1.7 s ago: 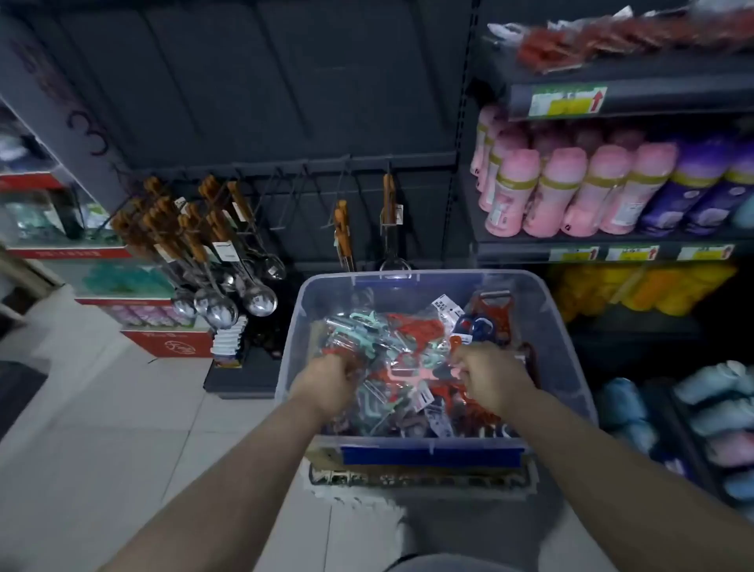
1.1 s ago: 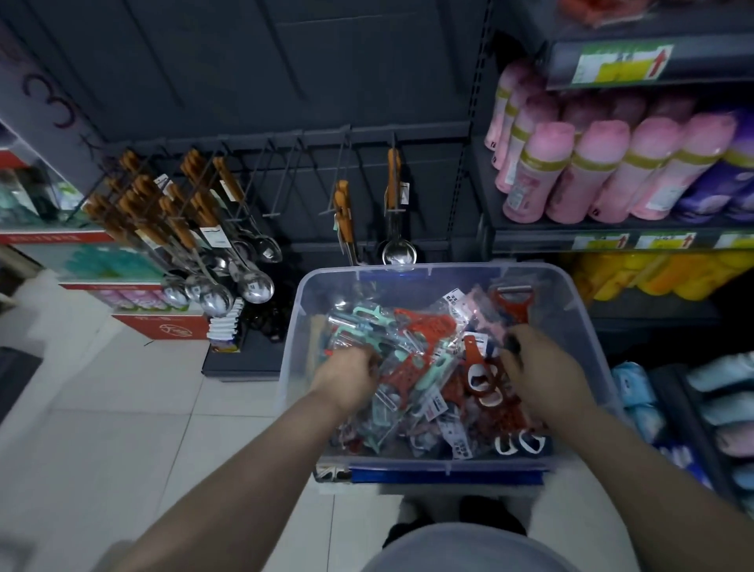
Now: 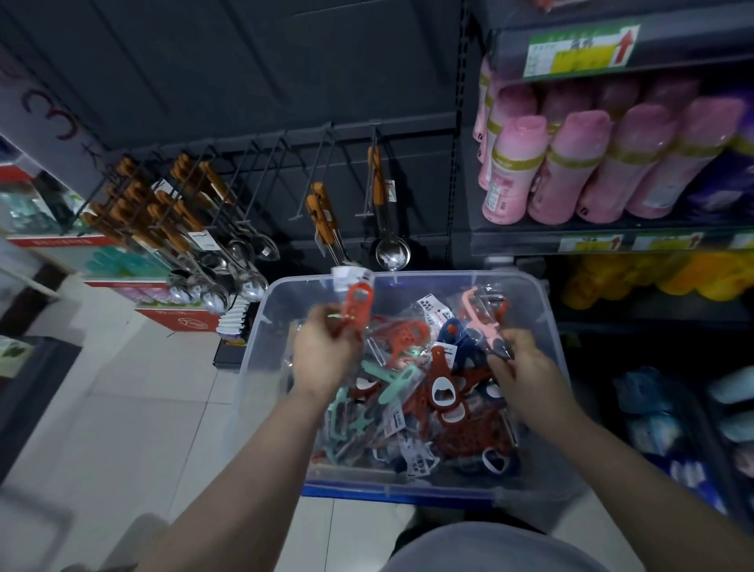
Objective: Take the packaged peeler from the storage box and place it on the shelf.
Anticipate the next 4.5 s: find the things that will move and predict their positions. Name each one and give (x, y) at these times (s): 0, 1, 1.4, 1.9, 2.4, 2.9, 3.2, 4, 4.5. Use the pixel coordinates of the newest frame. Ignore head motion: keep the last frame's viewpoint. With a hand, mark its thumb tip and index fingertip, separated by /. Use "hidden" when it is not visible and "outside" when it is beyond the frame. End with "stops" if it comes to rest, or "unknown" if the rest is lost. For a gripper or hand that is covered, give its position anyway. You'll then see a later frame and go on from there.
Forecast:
pink and mint packaged peelers: (488, 327) (370, 402) (385, 383) (562, 360) hidden hidden hidden hidden hidden
orange packaged peelers with white labels: (355, 309) (301, 356) (304, 352) (459, 302) hidden hidden hidden hidden hidden
left hand: (353, 324)/(347, 315) (294, 371)/(277, 366) (302, 367)/(287, 366) (463, 320)/(447, 308) outside unknown
right hand: (492, 355)/(500, 337) (379, 406)/(369, 390) (403, 386)/(403, 363) (553, 381)/(558, 355) unknown

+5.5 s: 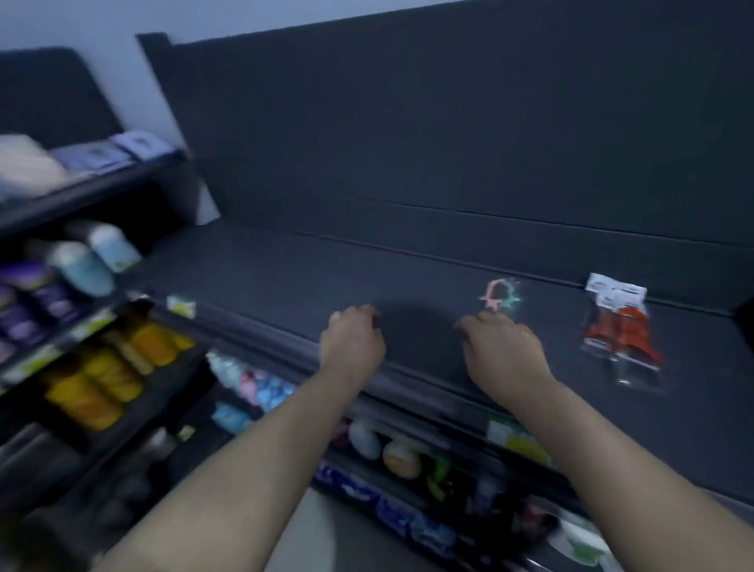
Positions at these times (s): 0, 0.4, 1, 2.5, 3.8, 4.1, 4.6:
left hand: (370, 325)/(376, 315) (89, 484)/(106, 471) outside outside outside outside outside
right hand: (473, 337)/(458, 318) (206, 423)/(202, 414) outside outside outside outside outside

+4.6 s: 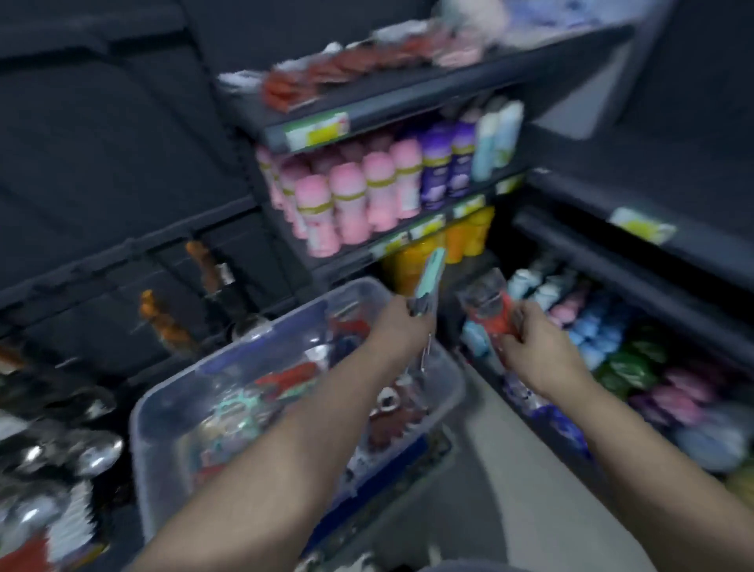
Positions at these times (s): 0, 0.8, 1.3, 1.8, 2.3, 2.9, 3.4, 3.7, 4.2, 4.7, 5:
mint and blue packaged peelers: (424, 297) outside outside outside outside stops
orange packaged peelers with white labels: (495, 318) outside outside outside outside stops
orange Y-shaped packaged peelers: (351, 324) (351, 324) (351, 324) (351, 324) (351, 324) (351, 324) (351, 324) (351, 324) (343, 329) (341, 315) (355, 349)
left hand: (432, 314)/(428, 317) outside outside outside outside (643, 419)/(626, 401) (336, 460)/(337, 446) (309, 436)/(306, 426) (278, 435)/(272, 434) (274, 393)/(278, 376) (275, 404)/(268, 390)
right hand: (500, 330)/(511, 318) outside outside outside outside outside (486, 398)/(477, 399) (402, 363)/(394, 355) (358, 336)/(353, 321) (349, 299)/(339, 295) (348, 348)/(346, 344)

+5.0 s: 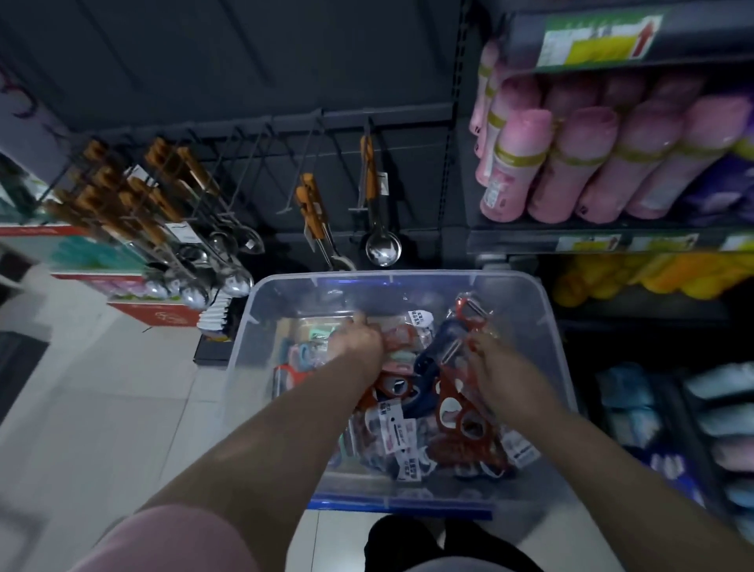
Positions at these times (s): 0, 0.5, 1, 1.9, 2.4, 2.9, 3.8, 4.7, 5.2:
orange packaged peelers with white labels: (395, 339) (345, 373) (323, 393) (367, 346) (364, 332) (375, 324) hidden hidden hidden
orange Y-shaped packaged peelers: (471, 351) (423, 361) (423, 378) (487, 407) (441, 425) (435, 407) hidden hidden hidden
left hand: (365, 347)/(366, 327) (324, 365)/(323, 363) (296, 399)/(297, 368) (353, 359)/(354, 353) (352, 343)/(350, 338) (368, 331)/(363, 329) unknown
right hand: (464, 354)/(464, 345) (430, 364)/(418, 337) (424, 371)/(425, 353) (473, 391)/(494, 389) (442, 430)/(441, 433) (441, 431)/(453, 413) unknown

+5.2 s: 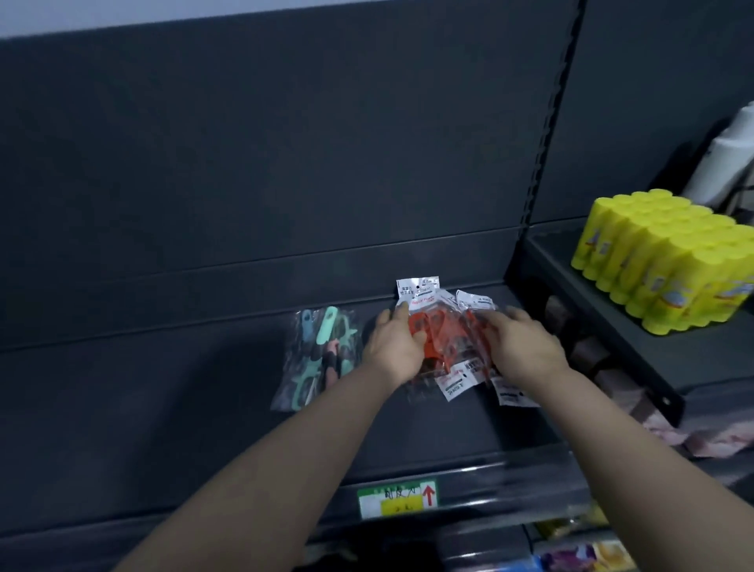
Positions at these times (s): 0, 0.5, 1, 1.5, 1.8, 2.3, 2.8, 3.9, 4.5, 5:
left hand: (421, 329)/(404, 299) (291, 432)/(284, 418) outside unknown
right hand: (480, 325)/(476, 312) (363, 393)/(356, 369) outside unknown

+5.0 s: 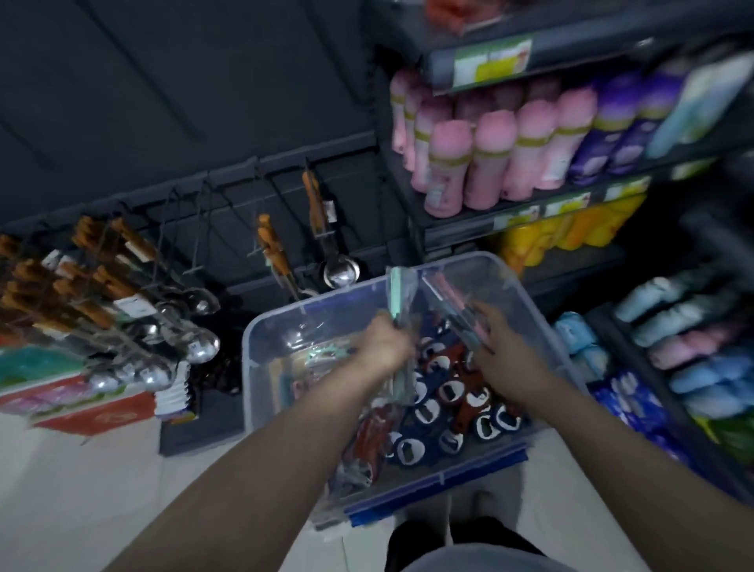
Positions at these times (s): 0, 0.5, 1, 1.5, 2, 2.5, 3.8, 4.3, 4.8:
mint green packaged peelers: (399, 324) outside hidden hidden hidden hidden hidden hidden hidden
pink and blue packaged peelers: (459, 313) outside hidden hidden hidden hidden hidden hidden hidden
pink packaged peeler: hidden hidden hidden hidden hidden hidden (307, 415) (315, 412) (304, 379)
red packaged peeler with white label: (370, 442) (370, 442) (370, 442) (370, 442) (370, 442) (370, 442) (370, 442) (410, 434) (401, 434)
left hand: (412, 324)/(403, 322) outside outside outside outside outside (314, 434)/(300, 425) (334, 429)/(313, 428) (314, 405)/(299, 400)
right hand: (470, 341)/(470, 298) outside unknown

